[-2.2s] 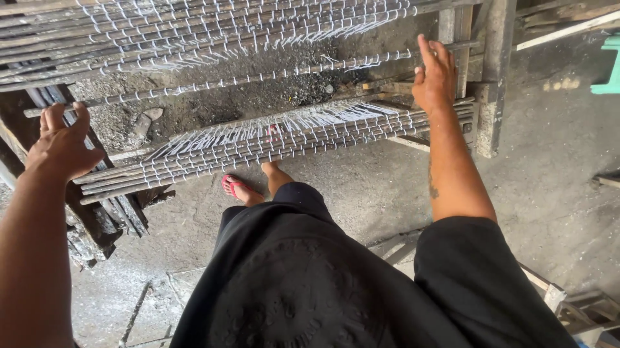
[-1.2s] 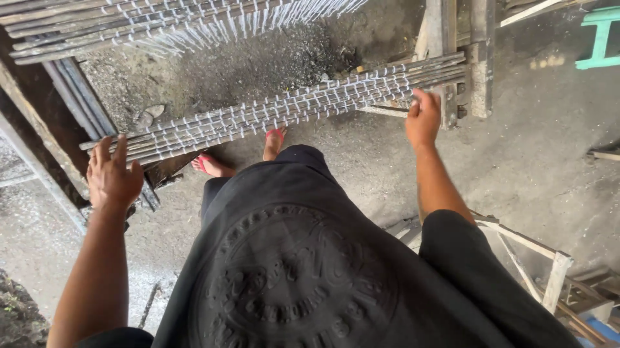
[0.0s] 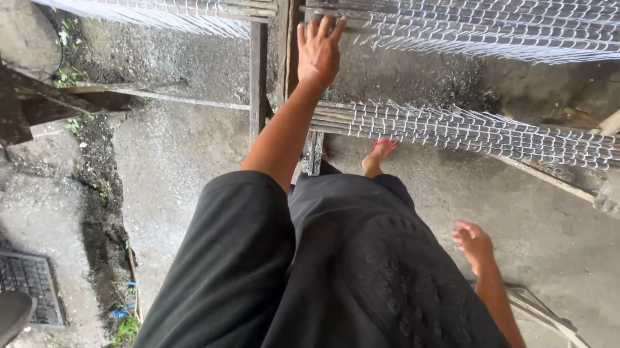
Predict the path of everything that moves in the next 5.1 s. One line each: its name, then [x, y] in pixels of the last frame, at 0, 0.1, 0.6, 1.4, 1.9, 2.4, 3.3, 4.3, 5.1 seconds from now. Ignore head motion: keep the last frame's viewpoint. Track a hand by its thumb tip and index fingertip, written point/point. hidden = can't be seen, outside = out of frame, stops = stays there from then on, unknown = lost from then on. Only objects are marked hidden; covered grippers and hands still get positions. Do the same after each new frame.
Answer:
thin rod hung with white strings: [480, 41] [481, 43] [477, 98] stops
left hand: [320, 49]/[344, 17] [326, 46]/[341, 30] [331, 71]/[337, 69] [328, 105]/[339, 76] [325, 110]/[340, 78] stops
right hand: [461, 229]/[457, 224] [452, 235]/[449, 232] [458, 207]/[452, 201] [374, 105]/[378, 79] [373, 103]/[371, 77] [389, 95]/[395, 72] [391, 103]/[397, 79] [395, 104]/[394, 80] [427, 108]/[435, 85]

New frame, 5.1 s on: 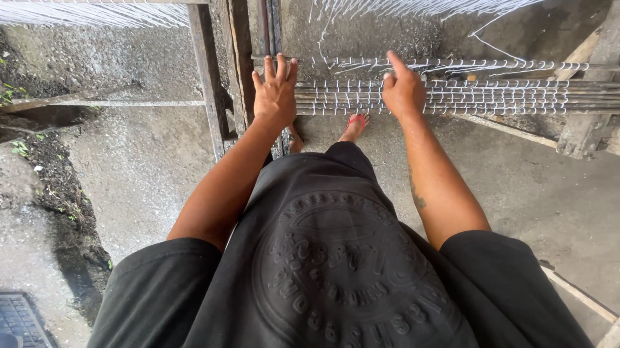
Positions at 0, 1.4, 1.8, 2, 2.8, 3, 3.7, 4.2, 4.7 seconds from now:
thin rod hung with white strings: [436, 64] [436, 65] [437, 65] [438, 66] [439, 65] [439, 66] [440, 66] [447, 66] [449, 68]
right hand: [389, 76]/[393, 52] [418, 75]/[425, 50] [405, 79]/[405, 56] [421, 75]/[427, 49] [429, 80]/[427, 59] [429, 78]/[436, 52] [465, 77]/[482, 54] [446, 81]/[443, 58] [477, 77]/[488, 60]

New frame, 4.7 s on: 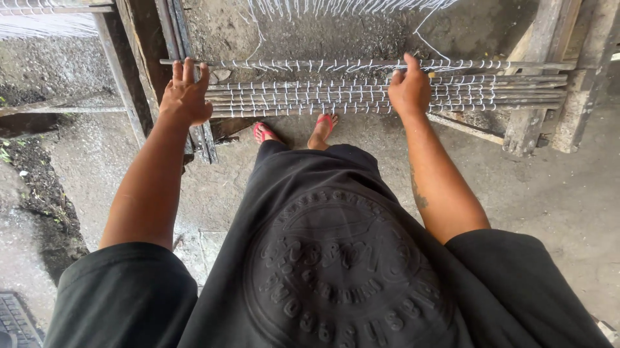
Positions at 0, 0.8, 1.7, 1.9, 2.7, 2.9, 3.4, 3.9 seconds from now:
right hand: [398, 72]/[408, 54] [394, 81]/[397, 57] [415, 81]/[418, 57] [423, 77]/[428, 52] [430, 79]/[433, 55] [448, 80]/[458, 57] [436, 81]/[438, 56] [459, 79]/[473, 56]

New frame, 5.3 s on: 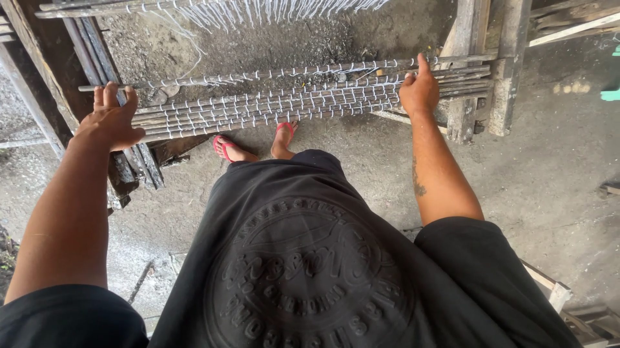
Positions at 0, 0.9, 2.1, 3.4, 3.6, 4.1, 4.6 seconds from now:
right hand: [411, 77]/[423, 54] [416, 77]/[418, 50] [433, 86]/[425, 69] [434, 68]/[435, 47] [443, 81]/[445, 50] [442, 85]/[442, 54] [363, 82]/[353, 60]

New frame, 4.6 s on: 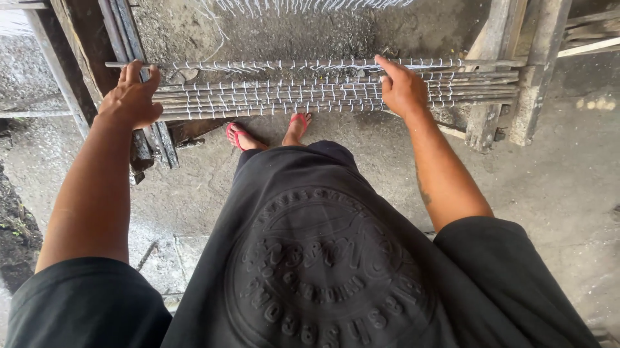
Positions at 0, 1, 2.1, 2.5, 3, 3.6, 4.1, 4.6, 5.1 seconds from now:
thin rod hung with white strings: hidden hidden hidden hidden outside outside [298, 43] [299, 39] [302, 47]
left hand: [154, 109]/[158, 69] [153, 108]/[155, 67] [153, 107]/[155, 66] [152, 101]/[154, 73] [134, 46]/[128, 8] [130, 16]/[139, 9] [143, 54]/[155, 44] [152, 72]/[168, 41] [164, 86]/[174, 48]
right hand: [386, 77]/[378, 55] [408, 74]/[412, 50] [423, 77]/[429, 51] [432, 81]/[432, 57] [420, 95]/[422, 77] [342, 177]/[341, 169] [289, 106]/[285, 98] [197, 68]/[187, 40] [200, 70]/[189, 43]

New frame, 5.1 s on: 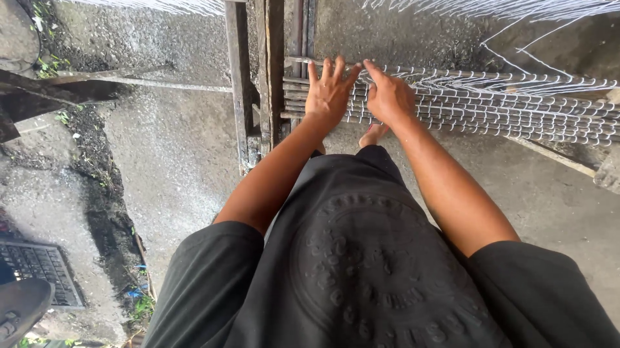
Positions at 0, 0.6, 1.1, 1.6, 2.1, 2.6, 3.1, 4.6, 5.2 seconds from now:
left hand: [336, 98]/[358, 65] [321, 91]/[346, 65] [321, 94]/[348, 63] [319, 96]/[346, 61] [308, 93]/[324, 64] [311, 93]/[324, 63] stops
right hand: [372, 87]/[368, 60] [385, 77]/[391, 61] [398, 80]/[404, 64] [400, 82]/[399, 63] [387, 86]/[376, 63] [423, 77]/[430, 58] [419, 88]/[417, 65] [439, 81]/[440, 60] [455, 90]/[466, 69]

